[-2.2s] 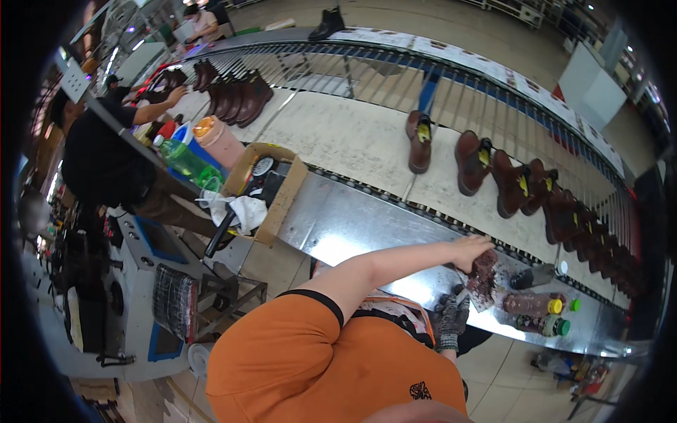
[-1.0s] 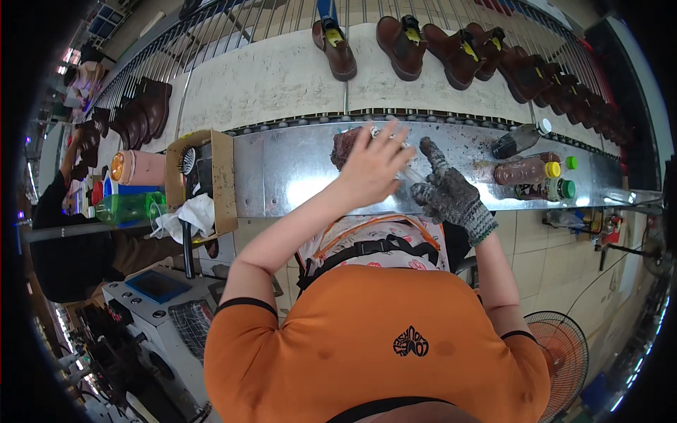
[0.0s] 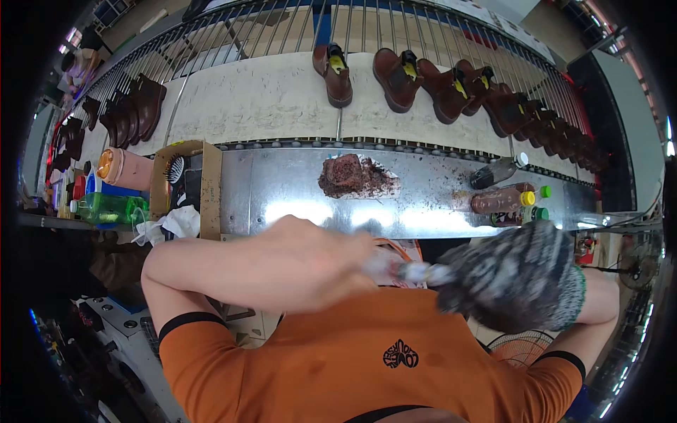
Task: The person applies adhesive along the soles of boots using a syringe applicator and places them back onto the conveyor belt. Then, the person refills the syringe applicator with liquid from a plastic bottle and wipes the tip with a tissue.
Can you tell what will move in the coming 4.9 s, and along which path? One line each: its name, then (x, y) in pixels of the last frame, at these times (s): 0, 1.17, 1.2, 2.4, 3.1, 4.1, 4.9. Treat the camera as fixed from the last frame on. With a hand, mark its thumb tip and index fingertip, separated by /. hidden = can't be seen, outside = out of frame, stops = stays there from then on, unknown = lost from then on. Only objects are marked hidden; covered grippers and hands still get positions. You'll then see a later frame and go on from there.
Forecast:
clear syringe applicator barrel: (376, 265) (309, 173) (313, 173) (359, 157) (394, 163) (402, 152) (402, 150)
white syringe plunger: (423, 273) (376, 204) stops
plastic bottle of reddish-brown liquid with yellow neck: (498, 201) (498, 201) (498, 201) (394, 208) (461, 133) (471, 102) (476, 92)
yellow bottle cap: (528, 198) (528, 198) (528, 198) (376, 166) (411, 165) hidden (427, 150)
left hand: (358, 270)/(341, 245) (329, 179)/(321, 180) (331, 179)/(322, 180) (380, 167)/(384, 158) (405, 176)/(404, 165) (415, 165)/(412, 158) (418, 163)/(416, 154)
right hand: (478, 251)/(483, 218) (480, 211)/(496, 206) (490, 215)/(506, 212) (385, 222)/(395, 182) (463, 143)/(442, 108) (468, 103)/(443, 57) (467, 108)/(427, 85)

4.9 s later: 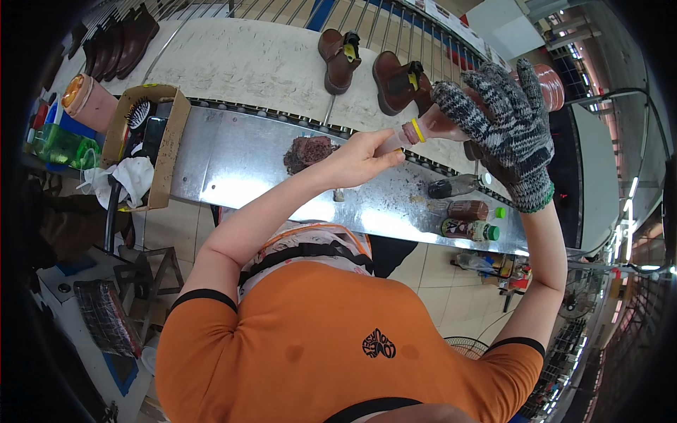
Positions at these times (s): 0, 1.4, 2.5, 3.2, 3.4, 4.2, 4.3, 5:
clear syringe applicator barrel: (389, 143) (390, 143) (387, 135) (385, 135) (388, 120) (374, 133) (370, 136) (375, 159)
plastic bottle of reddish-brown liquid with yellow neck: (476, 109) (476, 105) (453, 122) (449, 180) (441, 182) (379, 194) (378, 195) (373, 215)
yellow bottle cap: (398, 151) hidden (395, 146) (391, 142) (399, 131) (381, 143) (375, 145) (372, 161)
left hand: (403, 157)/(400, 150) (403, 157)/(400, 149) (399, 151)/(393, 148) (398, 151)/(397, 142) (396, 141)/(398, 128) (383, 150)/(380, 139) (378, 154)/(370, 145) (369, 173)/(391, 158)
right hand: (469, 120)/(444, 90) (478, 116)/(453, 82) (455, 135)/(455, 93) (447, 191)/(440, 145) (458, 176)/(418, 156) (363, 204)/(394, 160) (358, 201)/(389, 156) (352, 217)/(367, 165)

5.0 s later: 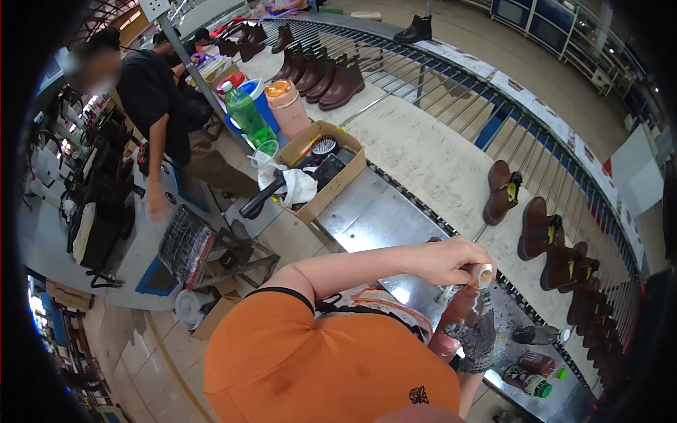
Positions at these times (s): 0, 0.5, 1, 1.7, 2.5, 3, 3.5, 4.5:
clear syringe applicator barrel: (478, 272) (471, 263) (465, 254) (475, 282) (458, 254) (453, 287) (448, 252) (266, 204)
plastic bottle of reddish-brown liquid with yellow neck: (456, 320) (454, 312) (458, 291) (461, 326) (453, 304) hidden hidden (301, 176)
yellow bottle cap: (479, 282) (472, 272) (462, 268) (477, 290) (459, 264) (465, 286) hidden hidden
left hand: (469, 281)/(490, 276) (465, 272)/(484, 263) (466, 265)/(460, 258) (464, 291)/(483, 284) (454, 267)/(463, 259) (454, 291)/(471, 286) (444, 264)/(456, 255) (272, 197)/(269, 194)
right hand: (440, 314)/(473, 280) (439, 311)/(473, 277) (447, 302)/(477, 268) (448, 322)/(480, 281) (435, 306)/(474, 259) unknown

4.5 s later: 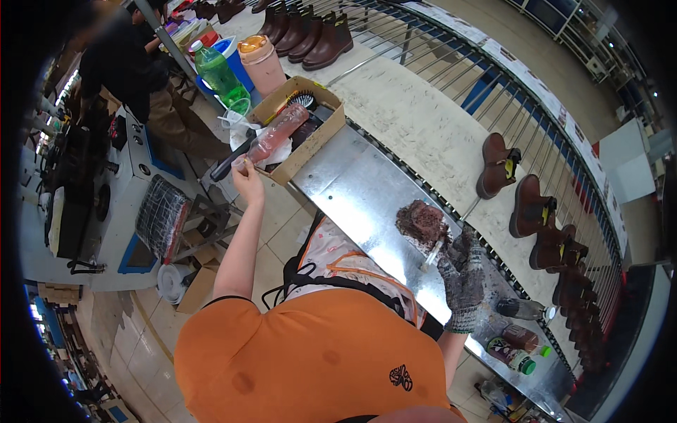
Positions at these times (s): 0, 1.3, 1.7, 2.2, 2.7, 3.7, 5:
clear syringe applicator barrel: (240, 166) (446, 239) (453, 256) (448, 271) (426, 243) (589, 327) (601, 357)
white syringe plunger: (433, 254) (476, 263) (470, 269) (459, 285) (422, 265) (562, 323) (580, 351)
plastic bottle of reddish-brown liquid with yellow neck: (277, 133) (304, 136) stops
left hand: (246, 157)/(244, 155) (447, 246)/(438, 241) (447, 257)/(442, 251) (436, 272)/(437, 260) (375, 207)/(373, 181) (441, 265)/(463, 251) (411, 186)/(411, 175)

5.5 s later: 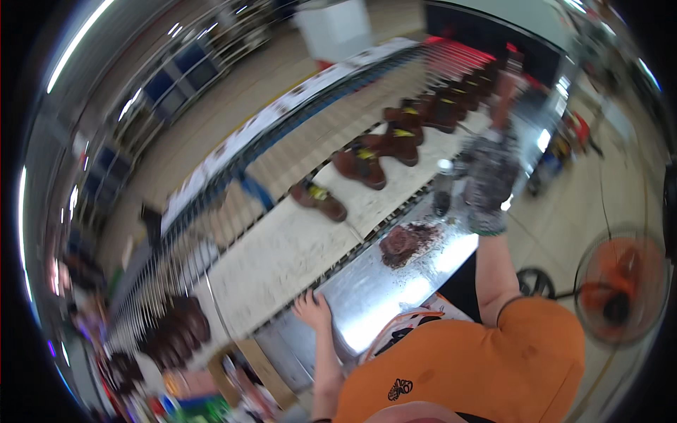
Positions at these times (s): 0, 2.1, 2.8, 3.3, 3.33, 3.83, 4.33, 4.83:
clear syringe applicator barrel: (507, 93) (516, 121) (505, 114) (503, 118) (501, 117) (509, 122) (413, 254) (425, 264)
white syringe plunger: hidden (503, 154) (496, 147) (494, 151) (492, 151) (454, 227) (427, 270) hidden
right hand: (484, 149)/(493, 137) (503, 150)/(494, 137) (496, 146)/(486, 132) (491, 147)/(481, 140) (488, 147)/(479, 141) (494, 154)/(484, 147) (425, 272)/(427, 267) (424, 285)/(426, 279)

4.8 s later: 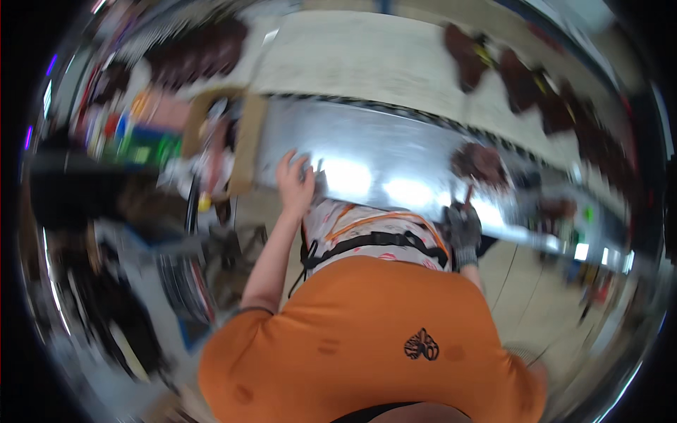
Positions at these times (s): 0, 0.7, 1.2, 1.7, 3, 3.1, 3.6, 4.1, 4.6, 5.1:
clear syringe applicator barrel: (468, 196) (460, 199) (444, 187) (433, 188) (391, 174) (389, 173) (396, 161) (394, 178) (394, 173) (394, 171)
white tissue: (220, 173) (220, 173) (220, 173) (222, 158) (384, 130) (384, 129) (355, 128) (390, 138) (380, 137) (380, 139)
left hand: (311, 168)/(305, 157) (249, 143)/(238, 157) (252, 147)/(240, 155) (232, 153)/(231, 151) (378, 136)/(383, 140) (366, 131)/(370, 133) (337, 121)/(344, 119) (379, 137)/(387, 146) (382, 136)/(372, 148) (382, 143)/(380, 143)
right hand: (450, 209)/(454, 206) (442, 200)/(444, 201) (432, 202)/(440, 198) (420, 206)/(429, 197) (402, 196)/(390, 203) (394, 196)/(386, 200) (389, 190)/(387, 185) (408, 200)/(388, 208) (396, 200)/(385, 205) (386, 211)/(381, 210)

